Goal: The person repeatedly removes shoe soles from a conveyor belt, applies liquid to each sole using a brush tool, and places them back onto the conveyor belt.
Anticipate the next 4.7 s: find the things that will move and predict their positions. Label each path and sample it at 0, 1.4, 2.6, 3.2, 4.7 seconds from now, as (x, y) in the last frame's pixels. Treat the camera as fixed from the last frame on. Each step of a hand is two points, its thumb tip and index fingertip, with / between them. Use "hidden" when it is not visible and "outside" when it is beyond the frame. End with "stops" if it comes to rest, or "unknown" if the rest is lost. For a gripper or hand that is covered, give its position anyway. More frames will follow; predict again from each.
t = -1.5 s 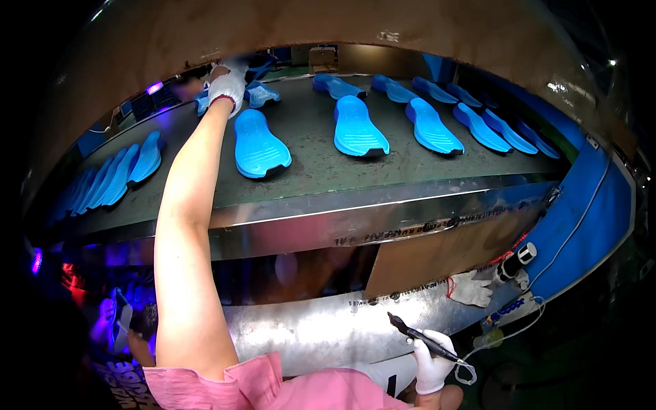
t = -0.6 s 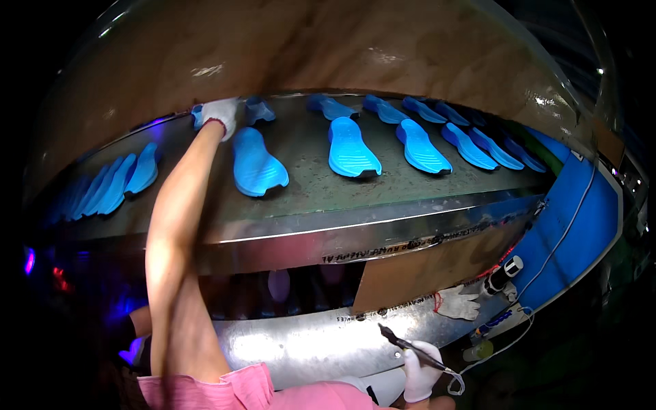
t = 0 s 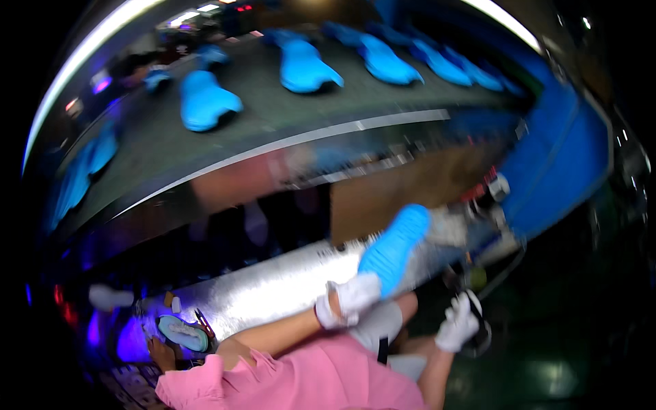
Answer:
black brush tool with tube: (472, 305) (407, 275) (397, 301) (403, 313) (408, 301)
blue shoe sole: (394, 251) (396, 238) (401, 268) (387, 248) (177, 114)
left hand: (360, 300)/(373, 291) (351, 236)/(404, 246) (373, 262)/(393, 236) (367, 215)/(385, 223) (112, 145)/(114, 134)
right hand: (461, 293)/(459, 289) (381, 293)/(388, 286) (393, 307)/(390, 296) (404, 305)/(399, 293) (395, 302)/(402, 290)

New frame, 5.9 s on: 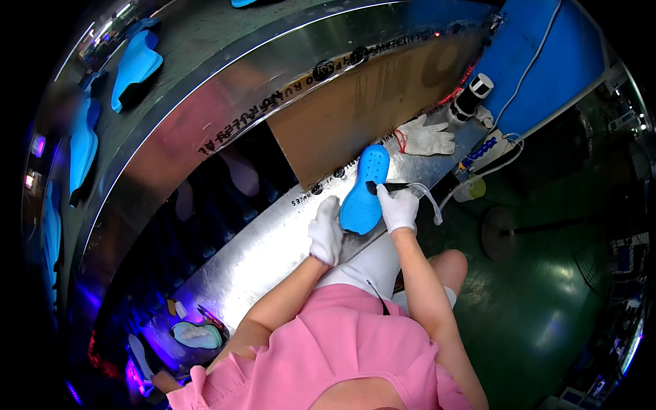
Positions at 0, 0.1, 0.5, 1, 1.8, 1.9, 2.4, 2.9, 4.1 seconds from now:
black brush tool with tube: (393, 188) (388, 189) (393, 210) (402, 229) (386, 255) (378, 275) (396, 267) (410, 259) (429, 237)
blue shoe sole: (364, 190) (364, 188) (380, 191) (364, 170) (405, 205) (405, 205) (390, 191) (382, 171) (107, 108)
left hand: (340, 203)/(348, 199) (336, 191)/(364, 197) (347, 188)/(384, 191) (326, 172)/(385, 169) (366, 175)/(384, 181) (365, 179)/(378, 184) (361, 172)/(382, 160) (340, 148)/(379, 164) (47, 223)/(43, 213)
right hand: (380, 188)/(387, 193) (374, 192)/(381, 193) (386, 214)/(391, 207) (371, 239)/(376, 230) (371, 263)/(364, 254) (374, 265)/(369, 256) (405, 262)/(388, 249) (408, 253)/(406, 241) (424, 246)/(428, 223)

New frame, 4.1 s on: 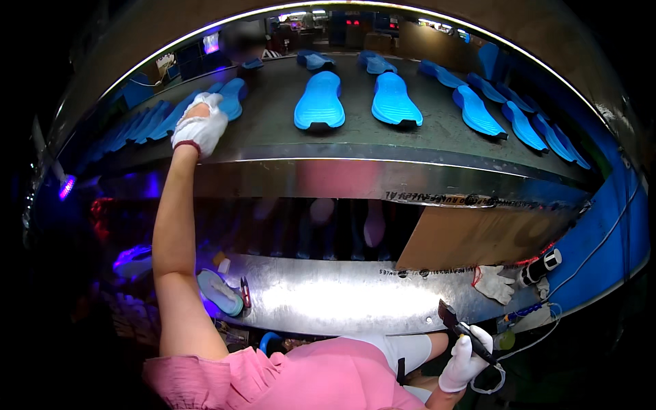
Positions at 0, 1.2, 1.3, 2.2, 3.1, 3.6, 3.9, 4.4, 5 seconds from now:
black brush tool with tube: (467, 334) (440, 307) (431, 316) (412, 327) (416, 334) (425, 334) (426, 345) (447, 349) (501, 337)
blue shoe sole: (202, 102) (424, 297) (424, 299) (445, 283) (457, 296) (450, 311) (448, 308) (448, 293) (401, 228)
left hand: (221, 108)/(219, 98) (403, 285)/(423, 300) (405, 288)/(428, 301) (422, 281)/(447, 300) (436, 256)/(463, 285) (442, 275)/(452, 284) (442, 275)/(455, 270) (448, 248)/(450, 261) (347, 189)/(409, 225)
right hand: (462, 337)/(471, 326) (431, 304)/(435, 305) (424, 310)/(429, 310) (419, 321)/(425, 310) (416, 337)/(417, 326) (427, 336)/(429, 325) (430, 343)/(430, 330) (448, 339)/(444, 327) (500, 342)/(505, 330)

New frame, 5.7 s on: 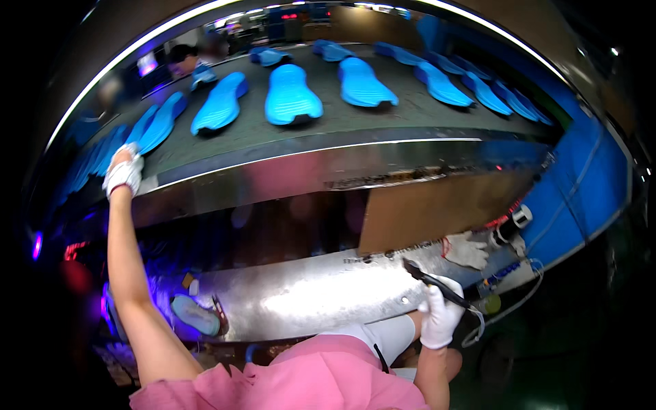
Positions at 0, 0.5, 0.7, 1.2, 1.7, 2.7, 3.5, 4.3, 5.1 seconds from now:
black brush tool with tube: (438, 286) (464, 294) (456, 295) (414, 272) (398, 299) (413, 303) (403, 319) (429, 330) (452, 315)
blue shoe sole: (138, 131) (257, 179) (386, 259) (391, 279) (409, 279) (422, 267) (424, 289) (417, 271) (370, 254)
left hand: (133, 158)/(133, 152) (250, 268)/(249, 263) (368, 315)/(372, 313) (368, 271)/(391, 285) (379, 272)/(406, 277) (391, 241)/(423, 259) (394, 267)/(412, 259) (400, 236)/(412, 237) (313, 242)/(368, 257)
right hand: (432, 286)/(437, 280) (460, 290)/(463, 284) (459, 294)/(459, 290) (403, 271)/(407, 275) (392, 296)/(399, 292) (397, 305)/(407, 297) (402, 326)/(402, 313) (425, 326)/(419, 312) (451, 321)/(461, 304)

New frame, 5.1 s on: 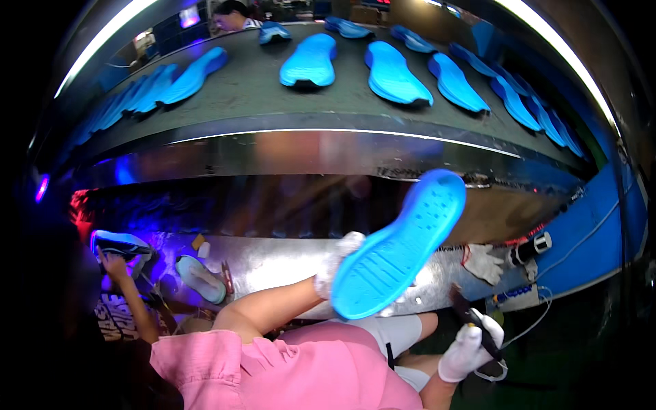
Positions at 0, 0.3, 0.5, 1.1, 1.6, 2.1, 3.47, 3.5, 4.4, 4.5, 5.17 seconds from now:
black brush tool with tube: (476, 323) (467, 313) (454, 307) (465, 316) (449, 298) (425, 308) (422, 310) (431, 305) (420, 324) (436, 323) (451, 326)
blue shoe sole: (400, 246) (243, 37) (348, 64) stops
blue shoe sole: hidden hidden hidden (216, 102) (413, 279) (413, 276) (443, 268) (444, 272) (437, 282) (437, 279) (432, 255)
left hand: (358, 226)/(405, 250) (197, 42)/(272, 26) (164, 33)/(185, 35) (212, 161)/(204, 148) (393, 312)/(398, 294) (397, 264)/(421, 281) (419, 229)/(449, 259) (420, 229)/(448, 259) (432, 254)/(450, 252) (433, 250)/(452, 250) (416, 217)/(422, 218)
right hand: (474, 328)/(485, 314) (465, 315)/(473, 302) (448, 311)/(457, 302) (459, 313)/(467, 308) (446, 288)/(447, 288) (423, 299)/(428, 296) (410, 305)/(421, 297) (413, 304)/(424, 295) (422, 326)/(421, 315) (429, 321)/(430, 307) (446, 318)/(452, 309)

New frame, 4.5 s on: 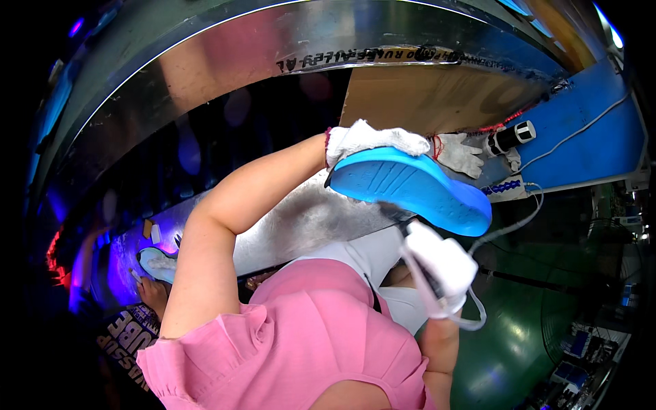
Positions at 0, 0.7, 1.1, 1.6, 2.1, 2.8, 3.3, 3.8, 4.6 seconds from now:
black brush tool with tube: (418, 254) (438, 258) (454, 257) (442, 246) (444, 249) (460, 227) (427, 201) (397, 230) (399, 236)
blue shoe sole: (410, 190) (399, 158) (261, 67) (141, 8) stops
blue shoe sole: hidden hidden hidden hidden hidden hidden (389, 188) (381, 184) (415, 160)
left hand: (397, 156)/(423, 153) (367, 118)/(376, 117) (122, 85)/(241, 38) outside unknown
right hand: (409, 251)/(407, 235) (430, 245)/(436, 238) (430, 264)/(457, 249) (429, 250)/(446, 239) (428, 247)/(444, 239) (456, 230)/(460, 218) (427, 199)/(427, 198) (384, 225)/(391, 219) (391, 235)/(401, 227)

